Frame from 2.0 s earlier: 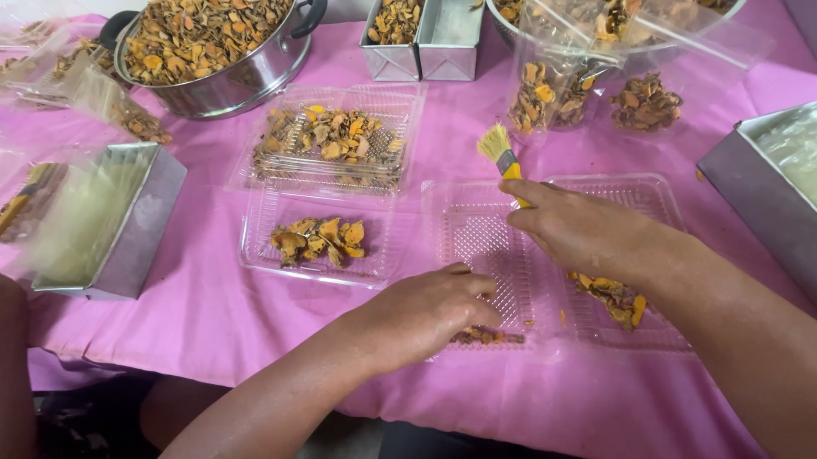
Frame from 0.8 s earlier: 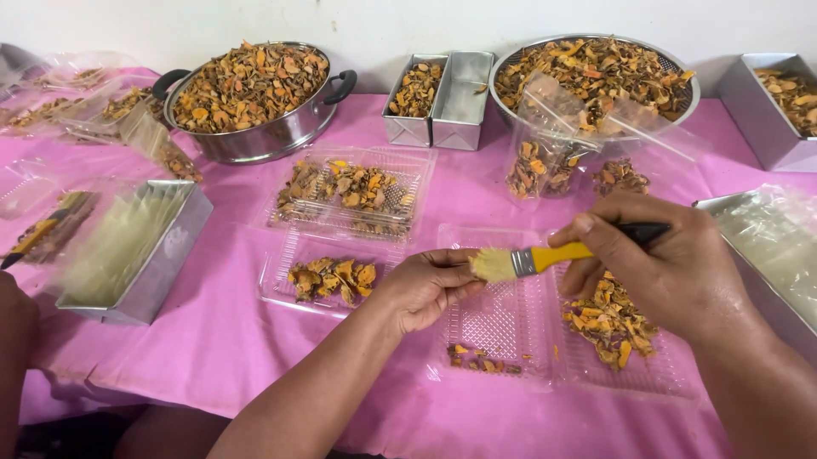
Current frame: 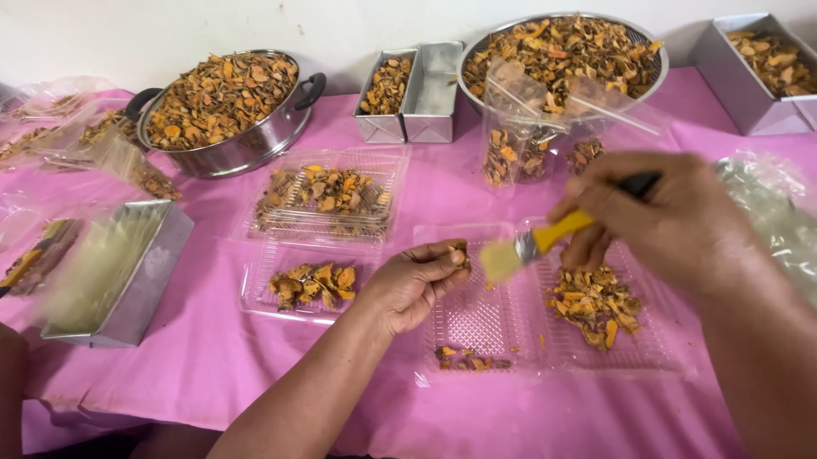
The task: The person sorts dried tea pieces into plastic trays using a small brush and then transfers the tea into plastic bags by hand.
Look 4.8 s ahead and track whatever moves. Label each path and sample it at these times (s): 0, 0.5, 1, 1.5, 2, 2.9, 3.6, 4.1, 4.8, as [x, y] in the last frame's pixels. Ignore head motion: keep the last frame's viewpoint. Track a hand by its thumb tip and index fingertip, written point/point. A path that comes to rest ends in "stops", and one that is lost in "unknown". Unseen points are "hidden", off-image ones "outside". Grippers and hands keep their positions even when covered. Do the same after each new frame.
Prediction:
small brush with yellow and black handle: [567, 226] [693, 161] [696, 161] [551, 217] [512, 238] [505, 241] [506, 245] [506, 243] [509, 238]
small dried orange tea piece: [462, 259] [579, 266] hidden hidden hidden hidden hidden hidden hidden
left hand: [456, 260]/[460, 245] [571, 284]/[582, 263] [574, 298]/[579, 299] [470, 299]/[475, 305] [465, 343]/[474, 353] [448, 366]/[446, 376] [429, 355]/[435, 368] [443, 364]/[436, 371] [444, 362]/[448, 376]
right hand: [578, 198]/[562, 220] [745, 108]/[720, 126] [732, 110]/[693, 138] [550, 196]/[545, 206] [506, 228]/[504, 234] [497, 231]/[504, 242] [494, 234]/[507, 247] [499, 234]/[510, 249] [499, 231]/[508, 241]

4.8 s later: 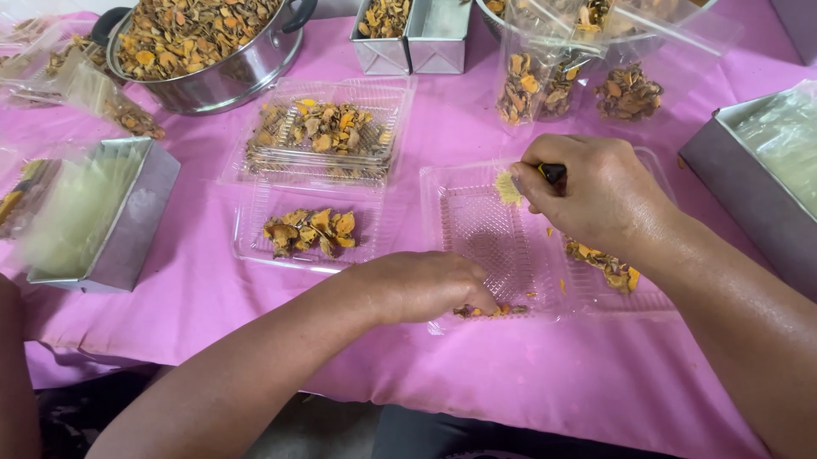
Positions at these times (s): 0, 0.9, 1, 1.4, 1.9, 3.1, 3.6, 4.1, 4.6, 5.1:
small brush with yellow and black handle: [534, 177] [538, 169] [560, 146] [591, 154] [769, 44] [532, 169] [529, 170] stops
small dried orange tea piece: hidden [478, 298] [485, 270] [476, 195] [529, 193] hidden hidden hidden hidden hidden
left hand: [455, 310]/[458, 324] [467, 301]/[483, 307] [476, 275]/[494, 271] [470, 187]/[481, 179] [524, 193]/[528, 182] [463, 226]/[466, 233] [482, 296]/[479, 307] [488, 305]/[486, 308] [491, 305]/[484, 316] [496, 306]/[500, 307]
right hand: [523, 169]/[532, 181] [534, 151]/[538, 171] [558, 121]/[555, 132] [597, 112]/[584, 137] outside/[776, 18] [530, 160]/[529, 162] [525, 161]/[524, 165] [520, 165]/[521, 171] stops

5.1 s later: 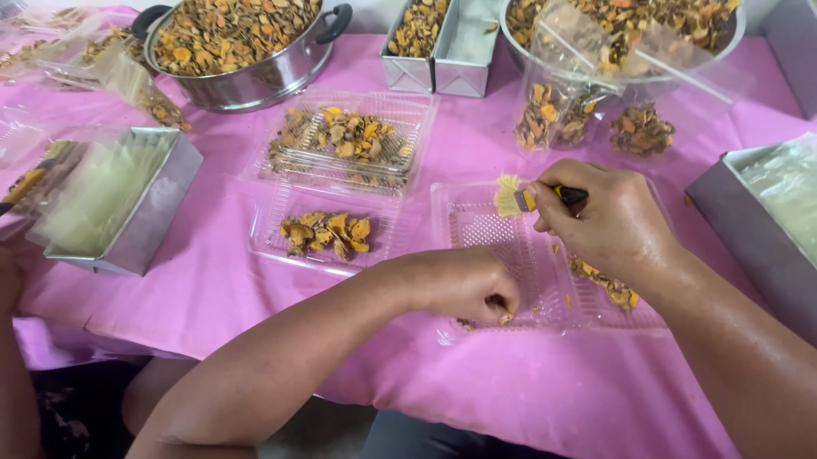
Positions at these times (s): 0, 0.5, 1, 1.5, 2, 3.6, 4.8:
small brush with yellow and black handle: [539, 196] [586, 169] [692, 103] [772, 97] [692, 131] [536, 207] [756, 130]
small dried orange tea piece: [506, 317] [488, 221] [512, 204] [618, 241] hidden hidden hidden
left hand: [501, 321]/[504, 323] [486, 213]/[497, 201] [506, 213]/[510, 209] [618, 237]/[599, 250] [547, 267]/[548, 268] [495, 321]/[495, 327] [585, 172]/[583, 175]
right hand: [538, 189]/[537, 196] [616, 128]/[595, 158] [729, 45]/[705, 84] [800, 35]/[761, 77] [700, 86]/[675, 111] [532, 196]/[536, 213] [758, 109]/[717, 154]

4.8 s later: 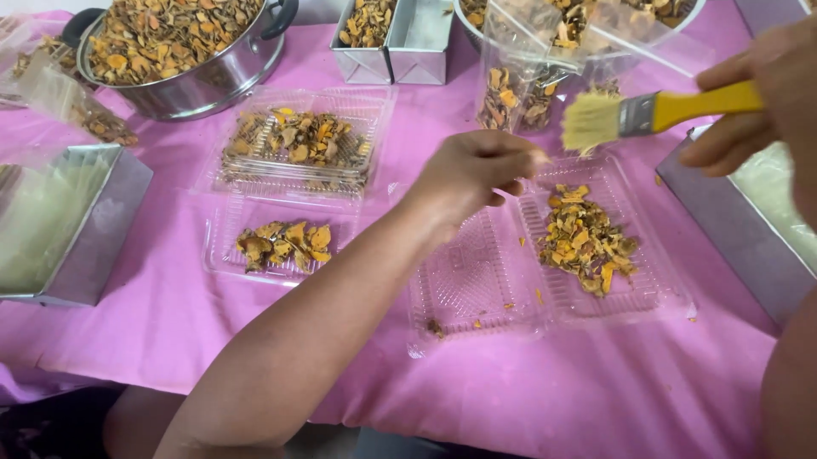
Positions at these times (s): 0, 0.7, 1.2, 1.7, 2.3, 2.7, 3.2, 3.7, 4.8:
small brush with yellow and black handle: [721, 99] [548, 173] [538, 177] [539, 178] [535, 177] [563, 185] [727, 87] [801, 86] [411, 303]
small dried brown tea piece: [435, 328] hidden hidden hidden hidden [441, 241] [500, 224] hidden hidden
left hand: [541, 161]/[540, 164] [418, 321]/[430, 312] [423, 330]/[444, 325] [421, 324]/[432, 331] [416, 336]/[432, 332] [434, 248]/[443, 244] [497, 232]/[497, 226] [486, 299]/[511, 292] [423, 342]/[420, 321]
right hand: [721, 76]/[684, 127] [570, 139]/[555, 155] [562, 140]/[548, 156] [562, 145]/[544, 157] [555, 143]/[544, 163] [569, 144]/[549, 159] [787, 31]/[699, 76] [783, 25]/[734, 65] [515, 369]/[493, 327]

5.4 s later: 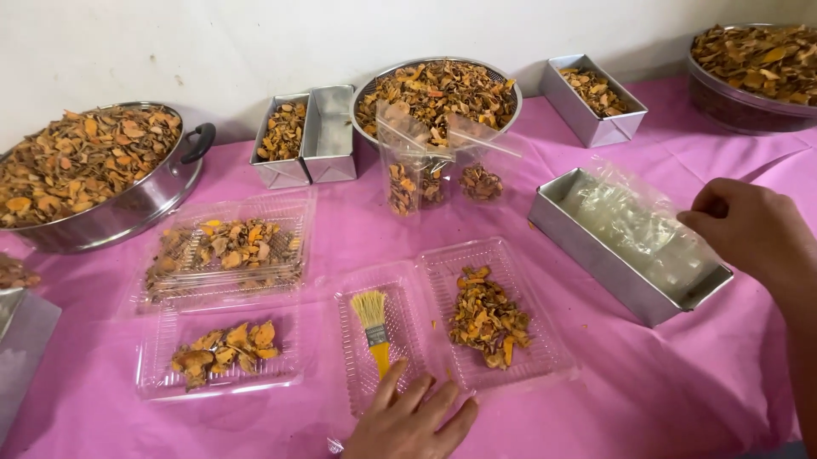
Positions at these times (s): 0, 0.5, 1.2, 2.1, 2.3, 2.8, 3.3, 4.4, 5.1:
empty clear zip plastic bag: [641, 219] [687, 184] [686, 183] [681, 237] [686, 222] [480, 206] [385, 219] [399, 219] [411, 229]
left hand: [461, 418]/[469, 398] [448, 384]/[456, 370] [472, 331]/[480, 290] [430, 275]/[435, 231] [430, 276]/[433, 230] [470, 295]/[412, 202] [368, 254]/[367, 171] [436, 281]/[380, 181] [422, 274]/[392, 189]
right hand: [682, 217]/[696, 224] [751, 169]/[749, 171] [741, 169]/[750, 172] [708, 225]/[707, 195] [728, 198]/[735, 189] [521, 187]/[509, 172] [456, 212]/[444, 200] [444, 230]/[434, 229] [440, 236]/[437, 236]

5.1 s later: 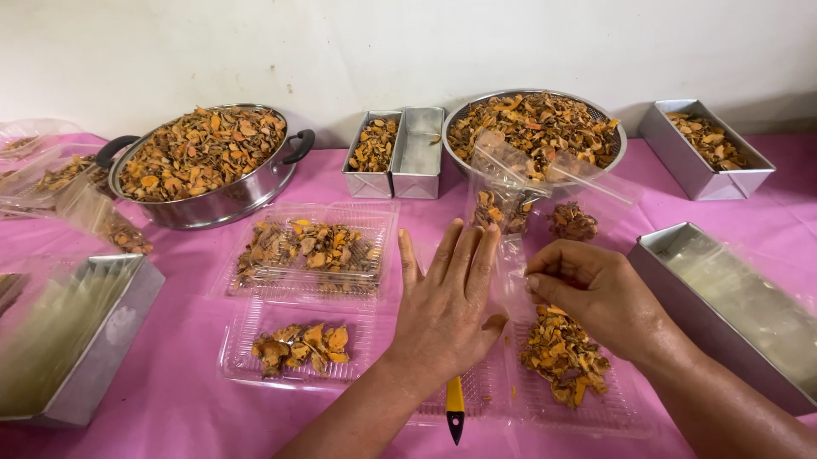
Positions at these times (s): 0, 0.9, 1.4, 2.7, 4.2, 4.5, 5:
empty clear zip plastic bag: [513, 278] [532, 293] [540, 262] [531, 291] [556, 276] [556, 291] [554, 281]
left hand: [501, 319]/[491, 231] [508, 325]/[514, 251] [528, 342]/[479, 213] [492, 336]/[495, 233] [505, 359]/[487, 232] [493, 344]/[499, 241] [512, 347]/[497, 229]
right hand: [528, 283]/[524, 282] [523, 294]/[507, 282] [573, 245]/[549, 230] [523, 296]/[506, 267] [547, 278]/[516, 261] [561, 281]/[532, 262] [549, 265]/[513, 241]

